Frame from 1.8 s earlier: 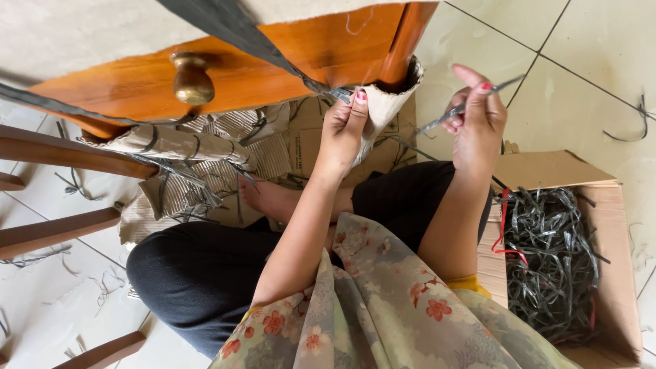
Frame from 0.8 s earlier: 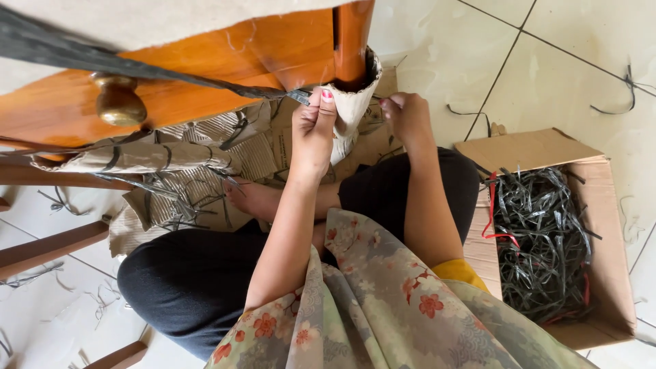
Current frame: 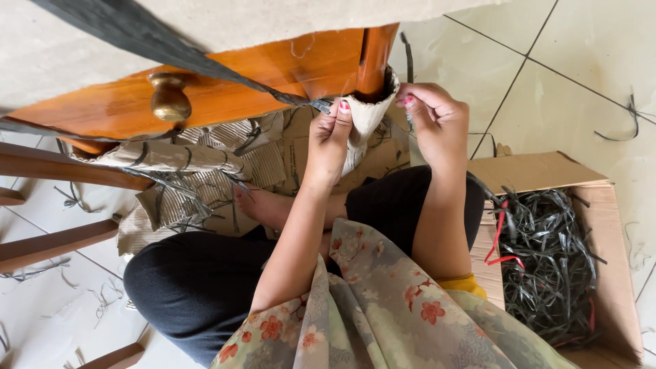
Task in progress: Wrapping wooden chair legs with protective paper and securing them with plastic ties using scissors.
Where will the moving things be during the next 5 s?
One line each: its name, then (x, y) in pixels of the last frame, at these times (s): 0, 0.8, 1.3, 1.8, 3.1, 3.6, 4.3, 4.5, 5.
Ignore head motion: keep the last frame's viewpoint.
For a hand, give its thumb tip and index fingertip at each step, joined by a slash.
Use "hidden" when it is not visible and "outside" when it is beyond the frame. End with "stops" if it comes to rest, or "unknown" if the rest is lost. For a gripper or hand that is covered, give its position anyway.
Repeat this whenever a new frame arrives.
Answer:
corrugated cardboard strip: (366, 118) (392, 124) (386, 151) (299, 242) (322, 230) stops
long black plastic tie: (409, 87) (442, 142) (442, 142) (442, 142) (433, 113) (421, 126) (378, 187) (368, 160) (322, 206)
left hand: (347, 105)/(364, 120) (373, 145)/(351, 104) (367, 180)/(353, 157) (282, 244)/(285, 248) (341, 208)/(360, 201) (368, 202)/(360, 169) (361, 232)/(373, 220) (352, 214)/(363, 202) (334, 207)/(338, 185)
right hand: (408, 94)/(396, 89) (368, 172)/(375, 125) (352, 175)/(358, 138) (348, 188)/(345, 183) (403, 141)/(392, 137) (363, 194)/(357, 202) (374, 145)/(373, 143) (376, 135)/(379, 134) (344, 211)/(343, 213)

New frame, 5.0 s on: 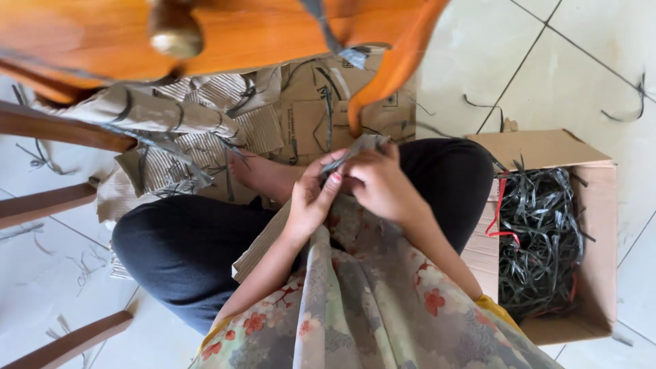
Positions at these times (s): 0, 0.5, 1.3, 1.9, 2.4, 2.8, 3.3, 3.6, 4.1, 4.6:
black-handled scissors: hidden hidden (302, 35) (302, 35) (302, 35) (302, 35) (288, 65) (298, 135) (330, 136) (308, 146)
long black plastic tie: (340, 162) (293, 128) (331, 95) (328, 85) (292, 144) (292, 101) (232, 129) (244, 140) (214, 220) (247, 180)
left hand: (340, 174)/(345, 152) (241, 152)/(200, 143) (225, 84)/(194, 73) (224, 68)/(182, 53) (303, 154)/(308, 140) (263, 141)/(268, 132) (262, 140)/(268, 130) (267, 149)/(276, 139) (240, 165)/(247, 161) (279, 147)/(275, 149)
right hand: (348, 181)/(347, 182) (381, 124)/(391, 104) (389, 71)/(407, 48) (387, 71)/(398, 57) (316, 155)/(322, 152) (298, 82)/(302, 61) (301, 93)/(302, 86) (325, 151)/(320, 154) (323, 156)/(334, 154) (321, 166)/(329, 166)

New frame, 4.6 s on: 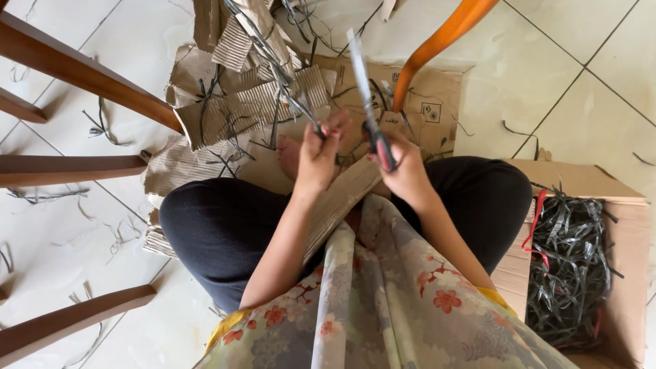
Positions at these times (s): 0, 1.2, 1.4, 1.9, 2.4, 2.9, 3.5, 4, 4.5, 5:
black-handled scissors: (371, 118) (422, 130) (406, 112) (394, 118) (377, 141) (399, 126) (452, 129) (421, 126) (413, 122) (414, 120)
long black plastic tie: (323, 131) (352, 114) (362, 125) (366, 130) (358, 136) (360, 127) (364, 135) (353, 133) stops
left hand: (333, 129)/(328, 131) (356, 127)/(361, 109) (367, 147)/(369, 131) (363, 133)/(364, 130) (337, 115)/(347, 118) (335, 116)/(341, 114) (326, 112)/(336, 113) (308, 105)/(310, 99) (301, 104)/(302, 87) (299, 103)/(302, 89)
right hand: (366, 153)/(374, 155) (366, 144)/(371, 133) (360, 134)/(365, 126) (367, 153)/(371, 148) (364, 164)/(386, 175) (375, 158)/(383, 161) (396, 139)/(401, 136) (383, 148)/(386, 142) (388, 146)/(389, 139) (394, 145)/(396, 139)

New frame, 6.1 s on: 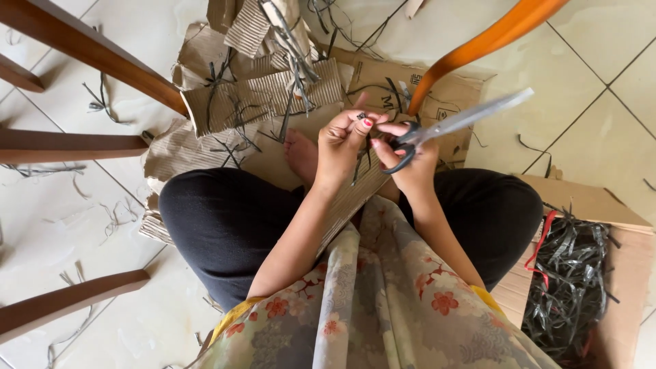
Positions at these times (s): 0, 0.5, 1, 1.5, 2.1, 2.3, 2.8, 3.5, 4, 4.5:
black-handled scissors: (425, 134) (449, 117) (417, 70) (381, 170) (361, 172) (362, 164) (365, 172) (370, 181) (370, 184) (375, 143)
long black plastic tie: (367, 133) (382, 114) (349, 107) (399, 132) (395, 135) (397, 140) (411, 149) (410, 155) (409, 155) (359, 153)
left hand: (372, 116)/(379, 115) (390, 147)/(393, 132) (368, 155)/(373, 159) (287, 108)/(300, 115) (287, 109)/(299, 112) (290, 111)/(301, 114) (350, 118)/(372, 131) (376, 154)/(381, 140) (370, 154)/(373, 140) (358, 148)/(363, 139)
right hand: (371, 143)/(380, 131) (379, 116)/(386, 112) (349, 80)/(357, 75) (356, 199)/(367, 194) (362, 198)/(360, 216) (366, 181)/(355, 204) (373, 190)/(349, 212) (399, 218)/(389, 225) (383, 213)/(392, 230) (370, 157)/(381, 146)

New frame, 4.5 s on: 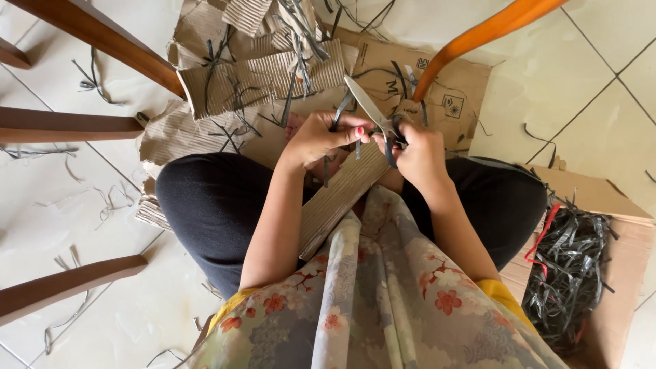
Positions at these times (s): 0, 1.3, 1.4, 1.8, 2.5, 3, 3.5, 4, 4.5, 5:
black-handled scissors: (381, 123) (445, 154) (427, 182) (427, 200) (412, 178) (400, 177) (397, 178) (405, 177) (398, 188) (421, 190)
long black plastic tie: (364, 133) (420, 135) (419, 130) (439, 135) (430, 133) (440, 149) (457, 156) (462, 159) (511, 188) (511, 188)
shorter black plastic tie: hidden hidden hidden hidden hidden hidden hidden hidden (358, 92) (393, 75)
left hand: (363, 128)/(369, 118) (355, 110)/(362, 116) (348, 104)/(357, 104) (330, 94)/(337, 95) (330, 101)/(342, 104) (380, 121)/(390, 134) (378, 119)/(386, 132) (386, 120)/(393, 137) (379, 122)/(387, 135) (390, 96)/(402, 98)
right hand: (376, 138)/(388, 127) (417, 184)/(419, 184) (426, 220)/(421, 227) (435, 216)/(424, 258) (419, 191)/(387, 211) (396, 195)/(377, 215) (396, 197)/(379, 218) (408, 193)/(390, 218) (387, 202)/(390, 220) (406, 213)/(408, 219)

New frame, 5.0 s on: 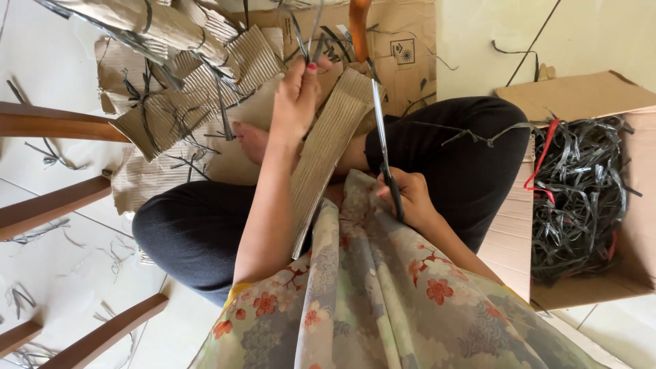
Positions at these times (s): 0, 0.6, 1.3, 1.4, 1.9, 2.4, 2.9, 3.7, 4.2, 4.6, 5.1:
black-handled scissors: (385, 159) (400, 171) (438, 174) (443, 174) (394, 173) (382, 152) (381, 166) (410, 155) (273, 170) (230, 170) (268, 175)
long black plastic tie: (472, 134) (472, 134) (493, 142) (493, 127) (459, 116) (449, 128) (452, 138) (437, 144) (363, 144) (241, 147) (261, 164)
shorter black plastic tie: (308, 46) (433, 45) (456, 35) stops
left hand: (314, 72)/(329, 68) (408, 78)/(424, 64) (433, 130)/(439, 133) (420, 118)/(431, 116) (356, 96)/(366, 99) (331, 111)/(350, 113) (355, 116)/(391, 154) (298, 118)/(328, 149) (175, 159)/(239, 141) (148, 151)/(142, 143) (221, 131)/(250, 136)
right hand: (374, 190)/(382, 192) (390, 207)/(387, 205) (414, 205)/(402, 198) (421, 208)/(405, 202) (411, 195)/(373, 211) (385, 170)/(370, 190) (406, 202)/(372, 216) (363, 169)/(374, 159) (269, 165)/(278, 163) (215, 176)/(228, 172) (252, 180)/(255, 175)

